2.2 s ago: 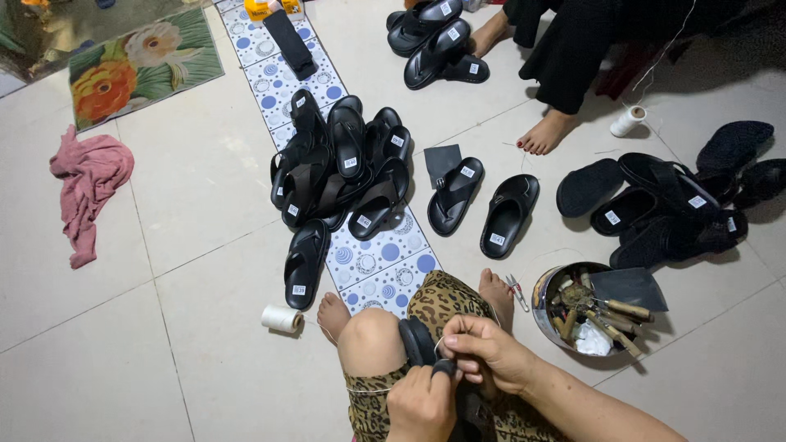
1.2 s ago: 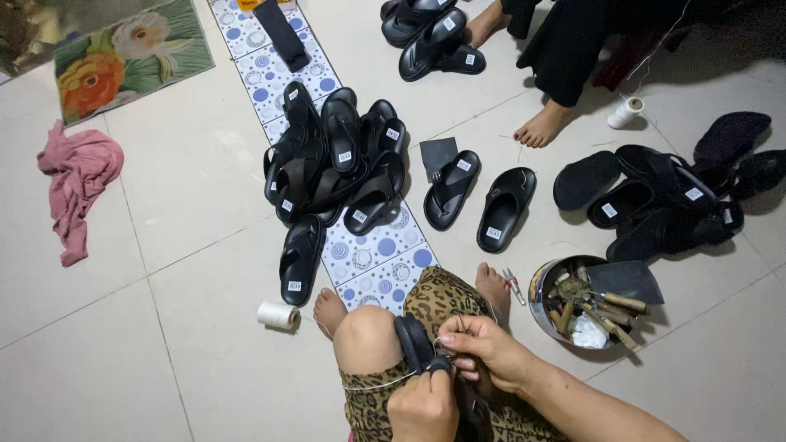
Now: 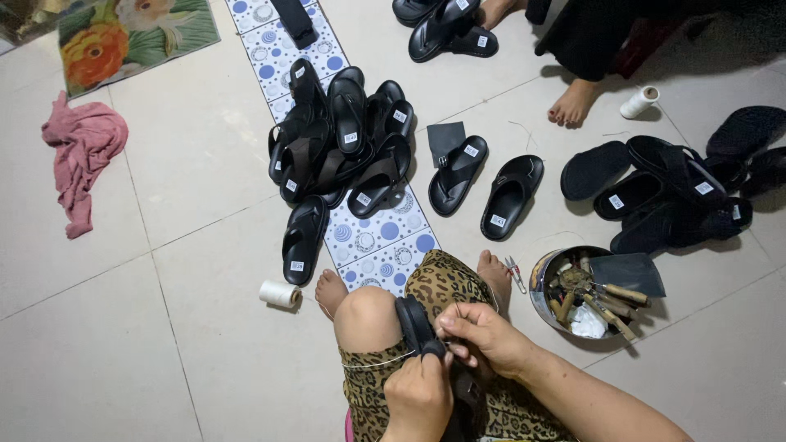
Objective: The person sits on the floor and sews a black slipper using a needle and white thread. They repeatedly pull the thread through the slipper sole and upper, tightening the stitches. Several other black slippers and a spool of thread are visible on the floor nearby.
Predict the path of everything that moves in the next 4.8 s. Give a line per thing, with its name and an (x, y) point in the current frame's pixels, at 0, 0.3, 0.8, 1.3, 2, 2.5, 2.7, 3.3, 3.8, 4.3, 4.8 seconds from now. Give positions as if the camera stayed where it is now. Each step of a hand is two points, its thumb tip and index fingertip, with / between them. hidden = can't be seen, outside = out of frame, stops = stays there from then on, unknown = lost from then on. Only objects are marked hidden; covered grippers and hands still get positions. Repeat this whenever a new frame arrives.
sewing awl needle: (447, 344) (463, 359) (449, 351) hidden hidden hidden hidden (443, 353) (438, 350) (452, 345) (470, 338)
white thread: (440, 343) (437, 362) (438, 350) (444, 337) (447, 350) (376, 318) (398, 341) (432, 351) (422, 354) (439, 347) (440, 347)
left hand: (445, 361)/(436, 382) (433, 393)/(418, 394) (414, 375)/(406, 359) (424, 375)/(411, 379) (377, 342)/(399, 343) (317, 240)/(337, 240) (302, 269)/(313, 280) (427, 382)/(404, 318) (420, 378)/(408, 378) (427, 367)/(414, 364) (399, 355)/(389, 335)
right hand: (444, 326)/(450, 339) (451, 384)/(459, 385) (464, 362)/(452, 347) (474, 308)/(474, 313) (520, 316)/(507, 295) (445, 342)/(454, 375) (477, 308)/(473, 309) (483, 358)/(442, 348) (454, 353)/(434, 332) (479, 353)/(444, 330) (487, 342)/(484, 349)

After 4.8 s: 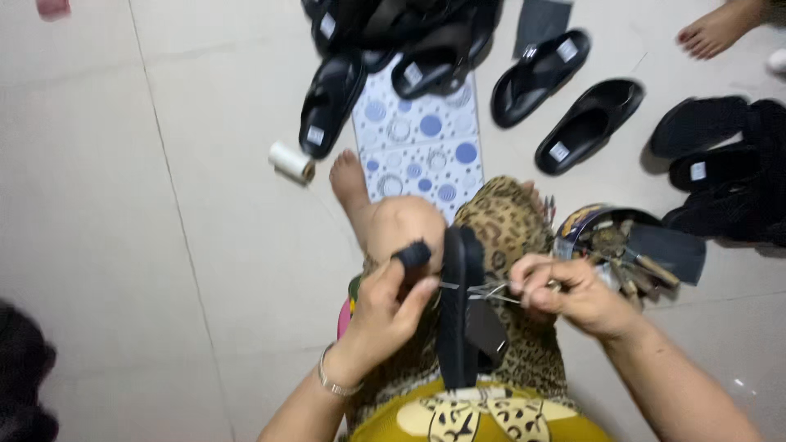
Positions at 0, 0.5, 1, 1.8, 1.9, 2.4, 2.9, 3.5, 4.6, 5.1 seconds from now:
sewing awl needle: (513, 290) (485, 284) (716, 217) hidden hidden hidden hidden hidden (486, 285) (566, 277)
white thread: (479, 291) (465, 279) (467, 269) (474, 264) (479, 260) (472, 284) (472, 293) (473, 282) (463, 283) (482, 279)
left hand: (430, 286)/(423, 261) (408, 285)/(393, 294) (408, 290)/(402, 294) (462, 312)/(423, 251) (461, 312)/(424, 250) (414, 323)/(401, 335) (390, 156)/(395, 146) (297, 192)/(285, 184) (436, 324)/(443, 312) (425, 279)/(419, 264)
right hand: (535, 302)/(525, 306) (521, 292)/(486, 278) (688, 203)/(685, 206) (531, 222)/(532, 225) (566, 201)/(570, 207) (747, 235)/(752, 219) (496, 318)/(487, 322) (583, 251)/(582, 202) (495, 294)/(487, 265) (597, 297)/(565, 260)

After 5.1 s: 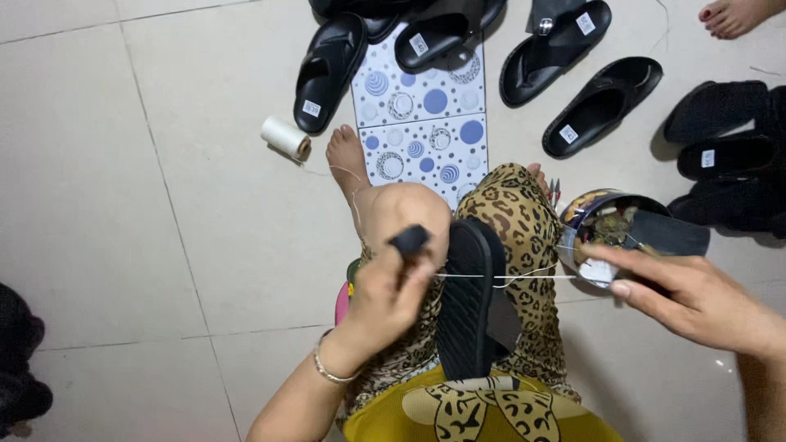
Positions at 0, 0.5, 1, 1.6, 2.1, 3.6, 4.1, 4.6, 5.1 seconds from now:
black slipper with brown strap: (473, 300) (469, 303) (463, 291) (461, 287) (461, 287) (468, 306) (470, 304) (479, 302) (479, 302)
sewing awl needle: (577, 277) (539, 279) hidden hidden hidden hidden (492, 271) (568, 267) (556, 250)
white thread: (491, 277) (488, 281) (482, 276) (509, 255) (499, 281) (376, 219) (467, 270) (493, 265) (480, 260)
left hand: (433, 277)/(427, 261) (444, 285)/(445, 266) (444, 285)/(441, 279) (422, 292)/(413, 299) (467, 226)/(473, 235) (473, 291)/(464, 247) (445, 285)/(448, 275) (422, 268)/(415, 238) (411, 255)/(399, 222)
right hand: (610, 301)/(578, 260) (532, 288)/(524, 288) (506, 314)/(497, 304) outside (528, 285)/(514, 247) (495, 280)/(480, 273) (499, 284)/(486, 245) (593, 286)/(556, 243) (541, 268)/(518, 263)

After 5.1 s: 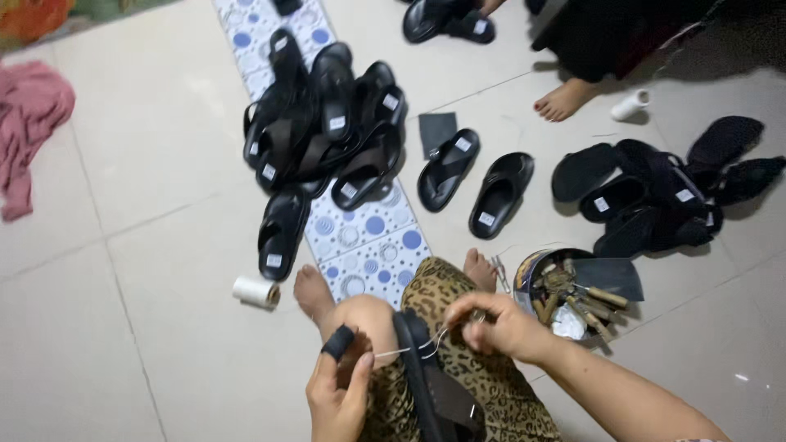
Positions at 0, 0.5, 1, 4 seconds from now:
sewing awl needle: (474, 318) (471, 345) (480, 332) hidden
white thread: (424, 349) (423, 348) (424, 347) (443, 347)
left hand: (368, 364)/(352, 339) (374, 362)/(366, 345) (374, 365)/(370, 349) (404, 438)/outside
right hand: (467, 337)/(454, 339) (444, 360)/(450, 366) (450, 351)/(451, 353) (657, 219)/(659, 208)

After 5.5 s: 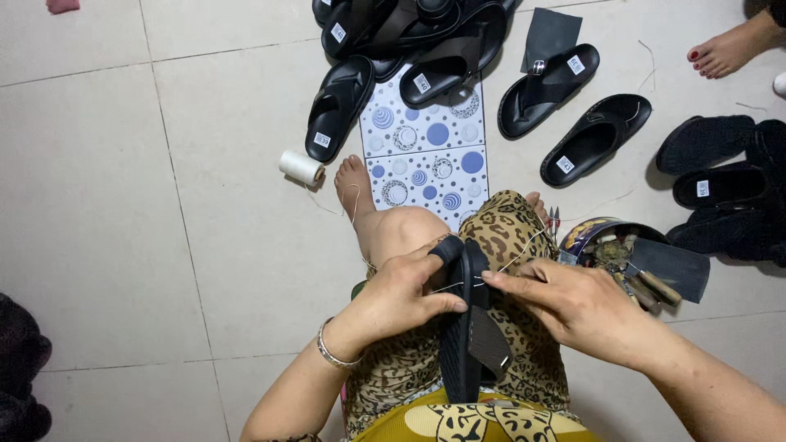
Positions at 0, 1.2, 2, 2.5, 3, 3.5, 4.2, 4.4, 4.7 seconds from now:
sewing awl needle: (486, 281) (567, 278) (554, 308) (579, 251) hidden hidden hidden hidden hidden
white thread: (474, 282) (494, 281) (490, 285) (502, 270) (499, 278) (483, 307) (473, 266) (495, 262) (521, 268)
left hand: (466, 313)/(440, 289) (425, 265)/(436, 264) (445, 286)/(443, 265) (450, 303)/(444, 303) (441, 319)/(465, 319) (406, 96)/(425, 99) (364, 117)/(381, 126) (337, 154)/(342, 168) (471, 261)/(426, 233)
right hand: (522, 305)/(487, 281) (602, 297)/(572, 251) (528, 331)/(527, 337) (567, 238)/(574, 241) (708, 225)/(722, 195) (516, 303)/(514, 322) (523, 253)/(508, 286) (575, 236)/(557, 248) (583, 272)/(574, 291)

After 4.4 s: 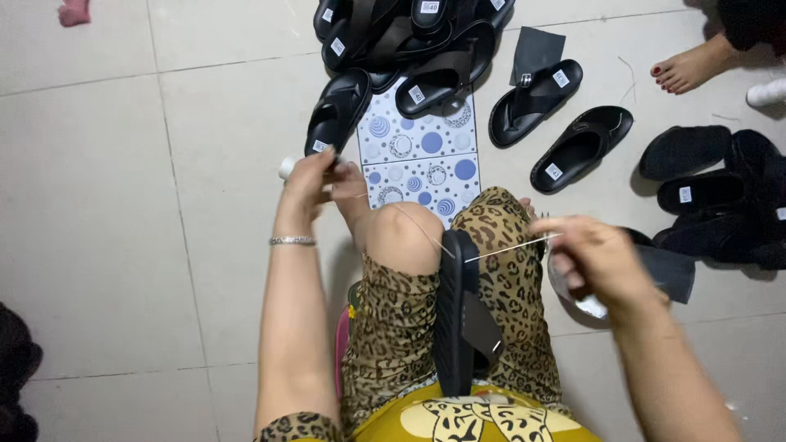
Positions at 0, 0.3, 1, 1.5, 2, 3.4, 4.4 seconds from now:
black slipper with brown strap: (461, 314) (457, 319) (412, 274) (450, 295) (452, 300) (443, 279) (457, 291)
white thread: (485, 254) (510, 258) (480, 248) (478, 273) (483, 289) (404, 294) (467, 291)
left hand: (334, 154)/(338, 168) (461, 248)/(419, 223) (394, 258)/(368, 246) (397, 292)/(373, 288) (450, 328)/(435, 257) (480, 347)/(477, 292) (449, 308)/(454, 291)
right hand: (559, 226)/(544, 238) (569, 264)/(562, 284) outside (559, 283)/(547, 250) (512, 318)/(478, 303) (475, 332)/(480, 334) (482, 304)/(481, 284)

